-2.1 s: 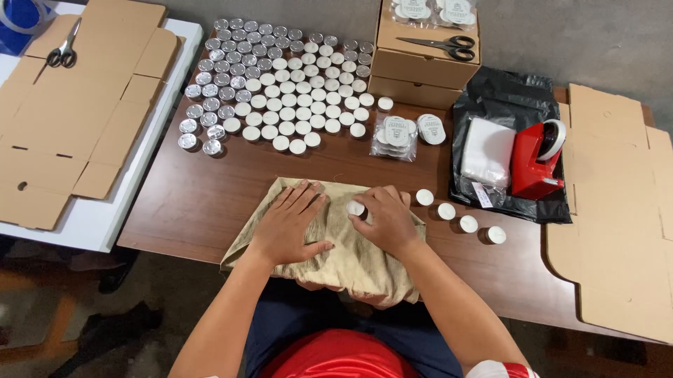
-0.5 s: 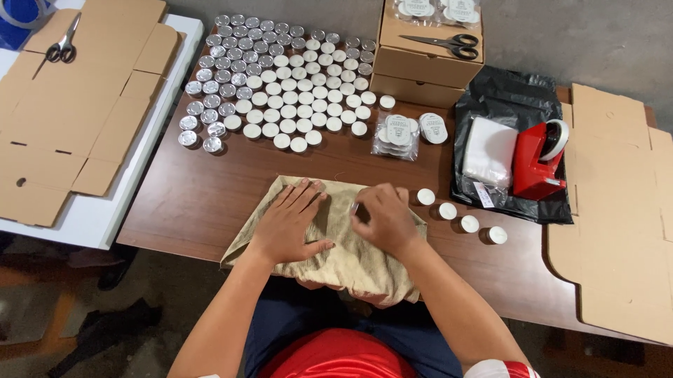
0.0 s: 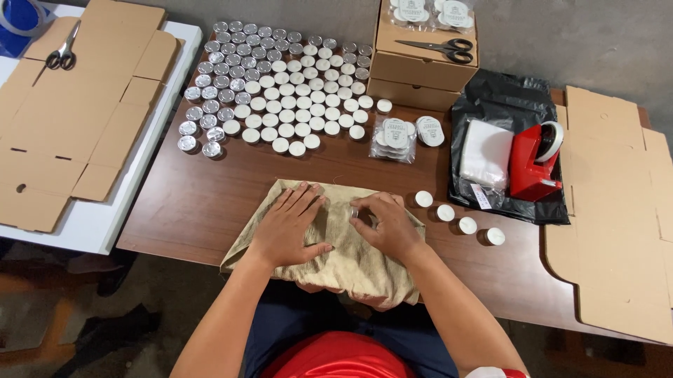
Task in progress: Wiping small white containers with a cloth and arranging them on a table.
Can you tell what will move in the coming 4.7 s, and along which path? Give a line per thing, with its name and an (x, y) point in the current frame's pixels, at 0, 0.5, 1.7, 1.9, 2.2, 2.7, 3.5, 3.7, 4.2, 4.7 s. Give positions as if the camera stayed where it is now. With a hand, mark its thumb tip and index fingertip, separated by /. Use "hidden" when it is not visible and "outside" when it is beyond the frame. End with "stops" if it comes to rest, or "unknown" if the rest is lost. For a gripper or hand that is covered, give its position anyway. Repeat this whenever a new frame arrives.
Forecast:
white tealight in silver cup: (355, 213) (351, 220) (350, 215) (346, 221) (345, 225) (345, 225) (354, 213) (354, 216) (349, 223) (347, 229)
right hand: (353, 222)/(358, 210) (349, 236)/(348, 214) (347, 220)/(348, 208) (344, 233)/(345, 214) (344, 238)/(342, 216) (342, 239)/(342, 221) (349, 227)/(353, 209) (353, 217)/(353, 208) (345, 236)/(344, 217) (341, 243)/(345, 228)

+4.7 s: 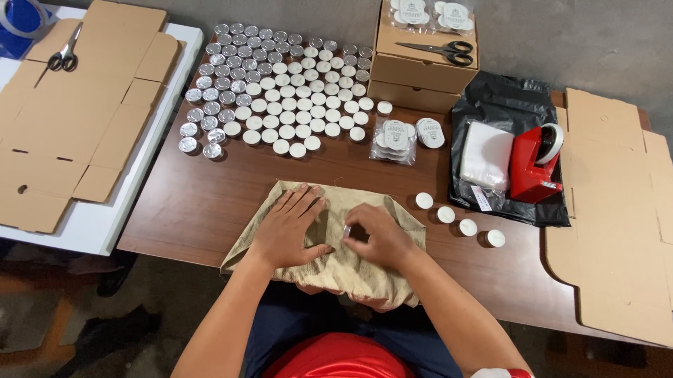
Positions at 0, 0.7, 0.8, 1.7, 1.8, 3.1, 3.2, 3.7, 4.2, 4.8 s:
white tealight in silver cup: (347, 231) (351, 221) (351, 220) (355, 217) (358, 212) (347, 227) (343, 234) (348, 231) (357, 214) (347, 229)
right hand: (341, 245)/(345, 230) (348, 228)/(349, 217) (348, 231)/(350, 212) (351, 228)/(352, 212) (352, 223)/(355, 208) (343, 242)/(344, 217) (340, 245)/(341, 227) (344, 244)/(346, 226) (354, 218)/(354, 215) (346, 240)/(343, 223)

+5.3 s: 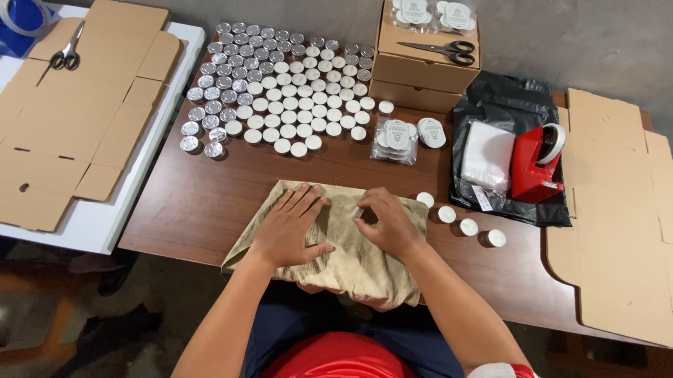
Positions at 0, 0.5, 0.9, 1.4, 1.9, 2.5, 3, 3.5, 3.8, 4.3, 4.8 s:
white tealight in silver cup: (359, 213) (358, 213) (360, 215) (356, 219) (352, 221) (355, 224) (356, 218) (359, 216) (356, 221) (351, 230) (349, 231)
right hand: (355, 222)/(357, 210) (353, 222)/(358, 210) (353, 224)/(358, 209) (348, 230)/(349, 203) (346, 229)/(349, 214) (349, 234)/(354, 219) (352, 229)/(353, 210) (353, 227)/(358, 209) (350, 228)/(354, 221) (349, 241)/(347, 225) (347, 241)/(350, 225)

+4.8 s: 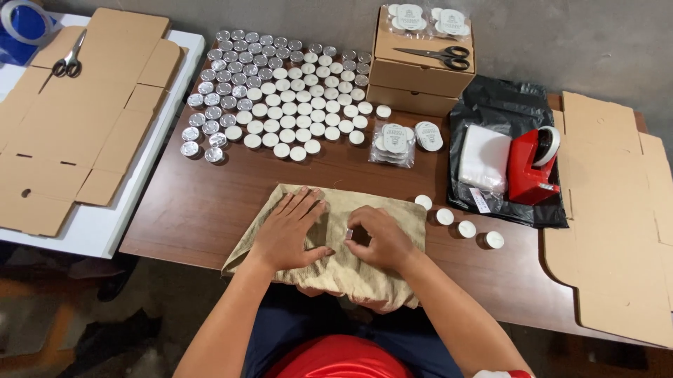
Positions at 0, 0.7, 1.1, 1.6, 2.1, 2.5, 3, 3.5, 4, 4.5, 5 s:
white tealight in silver cup: (349, 234) (358, 214) (356, 218) (359, 212) (358, 215) (358, 219) (359, 216) (348, 231) (362, 211) (360, 215) (351, 226)
right hand: (347, 244)/(350, 229) (353, 223)/(357, 212) (351, 225)/(358, 211) (355, 221)/(361, 207) (353, 224)/(355, 211) (353, 231)/(360, 208) (354, 228)/(360, 211) (346, 243)/(344, 230) (359, 221)/(366, 208) (353, 224)/(362, 207) (345, 237)/(348, 220)

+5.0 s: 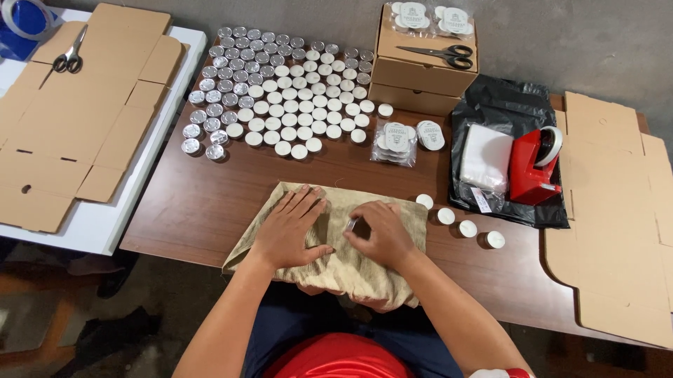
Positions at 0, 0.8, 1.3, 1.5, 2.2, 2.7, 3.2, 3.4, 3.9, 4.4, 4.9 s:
white tealight in silver cup: (351, 225) (350, 222) (351, 230) (359, 215) (348, 231) (363, 211) (356, 216) (346, 230) (352, 222) stops
right hand: (345, 236)/(348, 219) (346, 231)/(347, 216) (345, 242)/(345, 221) (351, 224)/(353, 212) (341, 246)/(346, 227) (354, 220)/(361, 205) (353, 227)/(354, 211) (342, 241)/(340, 225) (342, 233)/(345, 210) (346, 234)/(348, 204) (347, 232)/(352, 207)

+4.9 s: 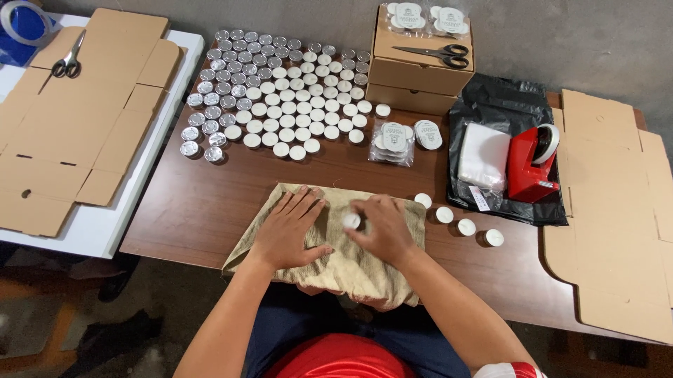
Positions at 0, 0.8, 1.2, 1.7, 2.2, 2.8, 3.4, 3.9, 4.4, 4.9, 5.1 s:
white tealight in silver cup: (351, 220) (349, 225) (355, 218) (352, 219) (348, 219) (347, 226) (346, 233) (351, 220) stops
right hand: (346, 232)/(351, 208) (344, 236)/(347, 212) (356, 227)/(348, 206) (347, 231)/(352, 204) (345, 231)/(344, 210) (344, 238)/(348, 221) (343, 245)/(346, 227) (345, 232)/(348, 216) stops

